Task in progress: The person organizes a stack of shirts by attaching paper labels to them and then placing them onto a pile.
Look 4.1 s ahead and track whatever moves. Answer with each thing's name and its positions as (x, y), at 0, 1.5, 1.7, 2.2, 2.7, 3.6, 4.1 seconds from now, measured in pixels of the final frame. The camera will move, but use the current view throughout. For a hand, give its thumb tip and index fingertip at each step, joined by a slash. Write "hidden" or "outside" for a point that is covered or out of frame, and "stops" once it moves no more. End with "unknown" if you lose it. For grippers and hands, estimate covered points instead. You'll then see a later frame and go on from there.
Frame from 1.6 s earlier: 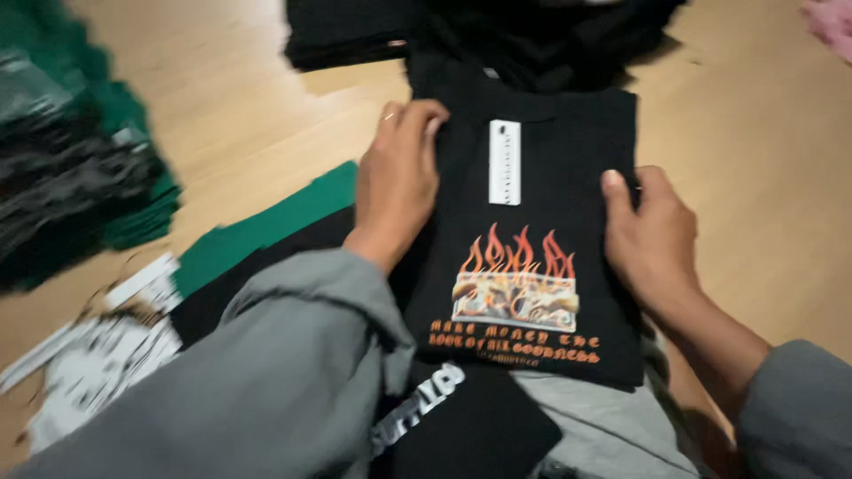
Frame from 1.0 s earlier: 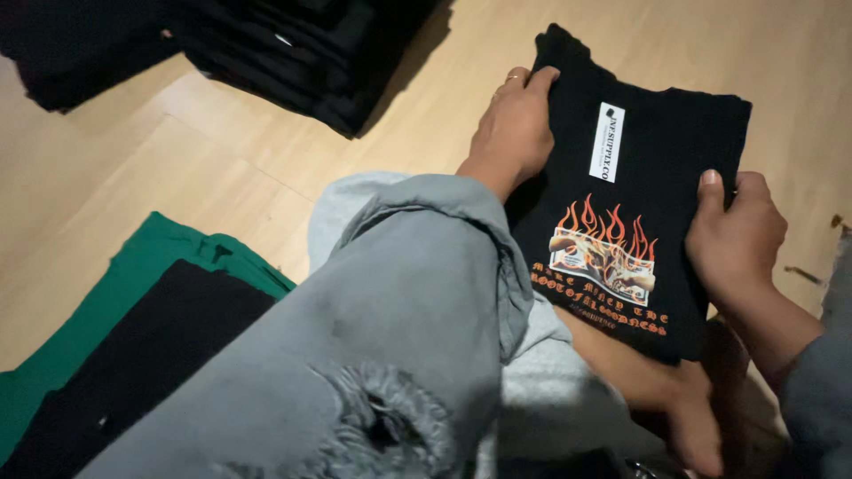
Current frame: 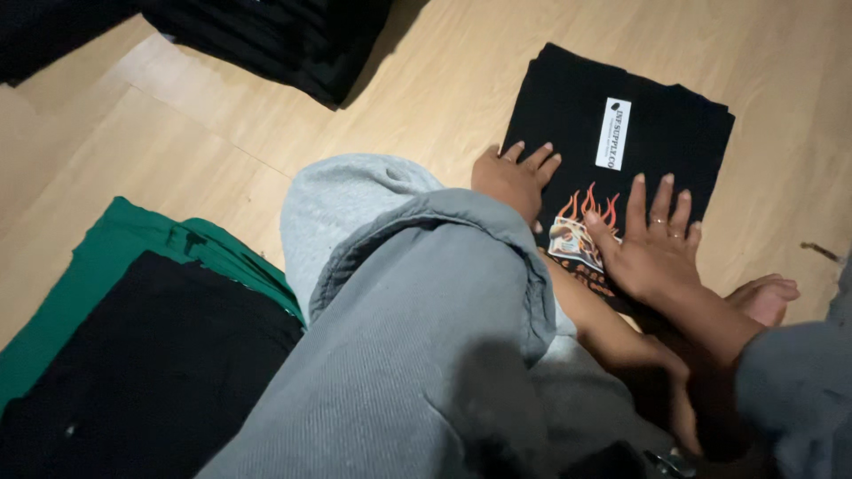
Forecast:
left hand: (538, 232)/(557, 156) outside/(22, 478) outside outside outside outside outside
right hand: (589, 214)/(641, 178) outside/(48, 470) (105, 470)/(84, 441) outside outside (72, 477)/(59, 473) outside/(55, 477)

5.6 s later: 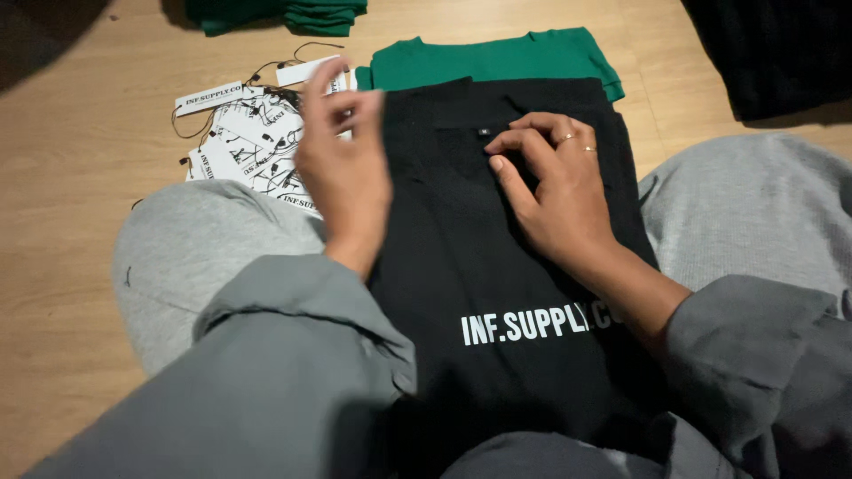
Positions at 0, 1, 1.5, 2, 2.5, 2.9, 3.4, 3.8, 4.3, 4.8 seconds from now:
left hand: (372, 95)/(345, 65) (510, 144)/(503, 119) (505, 148)/(502, 148) (453, 135)/(447, 140) (462, 139)/(462, 138) (462, 140)/(463, 137) (466, 136)/(468, 136) (470, 141)/(476, 136) (481, 135)/(482, 130) (479, 127)/(476, 131)
right hand: (498, 158)/(495, 151) (515, 155)/(517, 148) (521, 149)/(513, 144) (518, 162)/(516, 136) (483, 141)/(487, 120) (484, 136)/(487, 118) (490, 134)/(489, 120) (491, 134)/(490, 120) (498, 136)/(495, 120) (486, 124)/(489, 120)

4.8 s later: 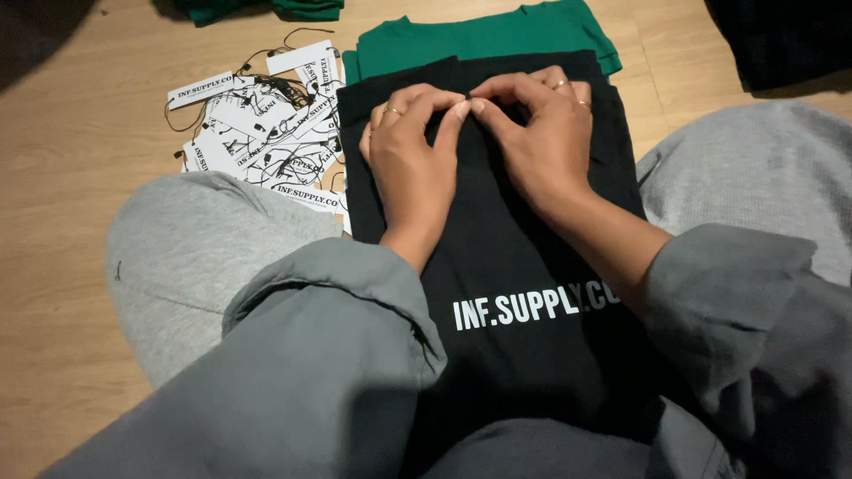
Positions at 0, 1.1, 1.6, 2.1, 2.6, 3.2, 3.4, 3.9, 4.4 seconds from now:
right hand: (474, 101)/(477, 97) (483, 106)/(478, 93) (488, 112)/(480, 94) (487, 113)/(482, 94) (479, 109)/(477, 95) (478, 110)/(478, 97) (475, 106)/(476, 97) (488, 107)/(481, 96) (489, 100)/(491, 104)

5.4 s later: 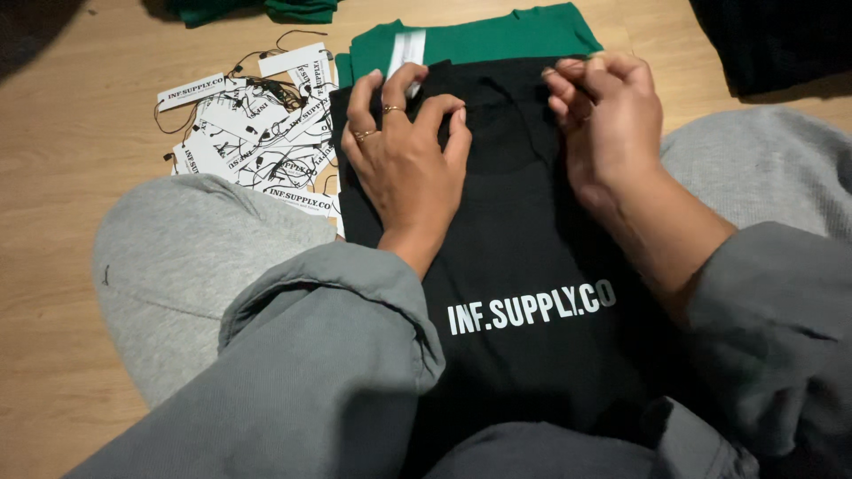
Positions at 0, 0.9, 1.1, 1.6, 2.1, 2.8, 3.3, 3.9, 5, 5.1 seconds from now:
white paper hang tag with string: (406, 56) (453, 159) (453, 160) (453, 150) (453, 124) (450, 123) (452, 125) (451, 124) (465, 150) (462, 152)
left hand: (454, 112)/(456, 113) (438, 117)/(414, 146) (448, 122)/(439, 139) (462, 218)/(465, 127) (424, 125)/(457, 124) (422, 127)/(457, 122) (420, 130)/(459, 129) (422, 131)/(458, 127) (466, 138)/(455, 103) (463, 138)/(452, 103)
right hand: (589, 64)/(596, 62) (509, 120)/(511, 126) (506, 124)/(509, 122) (523, 116)/(522, 120) (461, 195)/(470, 167) (452, 210)/(471, 181) (472, 217)/(502, 166) (458, 208)/(489, 185) (453, 197)/(470, 197) (454, 207)/(467, 204)

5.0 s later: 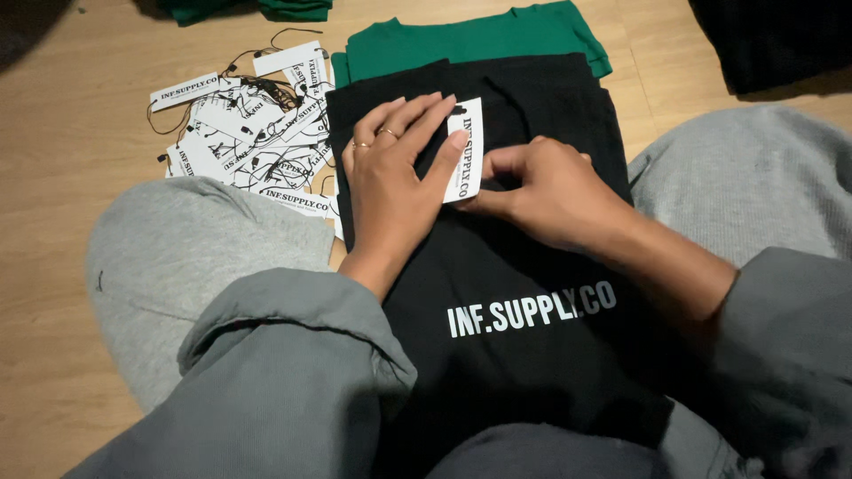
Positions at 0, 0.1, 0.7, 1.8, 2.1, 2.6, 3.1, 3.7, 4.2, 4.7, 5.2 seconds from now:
black T-shirt with white INF.SUPPLY.CO lettering: (486, 247) (486, 247) (486, 247) (493, 261) (498, 261) (498, 251) (496, 237) (488, 233) stops
white paper hang tag with string: (463, 150) (461, 153) (460, 156) (461, 181) (470, 184) (469, 163) (475, 144) (477, 145) (467, 132) stops
left hand: (465, 138)/(453, 103) (462, 138)/(450, 103) (459, 140)/(452, 104) (381, 157)/(370, 123) (377, 167)/(373, 144) (366, 122)/(313, 95) (446, 107)/(390, 34) (512, 185)/(483, 103) (480, 150)/(476, 104) stops
right hand: (452, 199)/(469, 199) (453, 209)/(466, 206) (464, 228)/(497, 182) (567, 127)/(562, 115) (572, 121)/(588, 70) (582, 93)/(611, 42) (563, 96)/(575, 38) (532, 142)/(511, 125) (530, 145)/(484, 105) (529, 153)/(480, 125) (493, 161)/(481, 145)

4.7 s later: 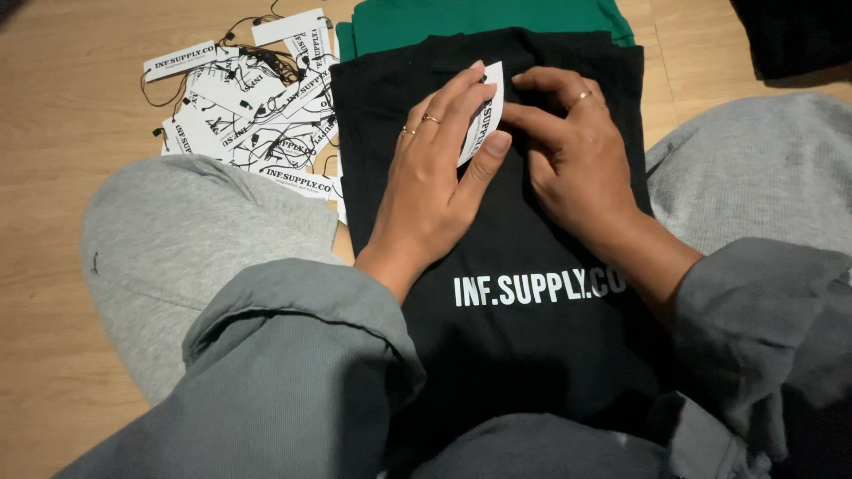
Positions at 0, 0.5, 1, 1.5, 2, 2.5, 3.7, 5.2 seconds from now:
left hand: (500, 137)/(497, 91) (501, 138)/(498, 91) (502, 139)/(497, 84) (504, 138)/(499, 84) (505, 138)/(501, 92) (506, 140)/(502, 92) (506, 138)/(502, 92) (480, 69)/(478, 39)
right hand: (546, 141)/(496, 108) (509, 149)/(497, 130) (502, 139)/(494, 96) (497, 143)/(494, 126) (487, 161)/(514, 154) (491, 158)/(511, 139) (498, 156)/(492, 149) (513, 40)/(511, 25)

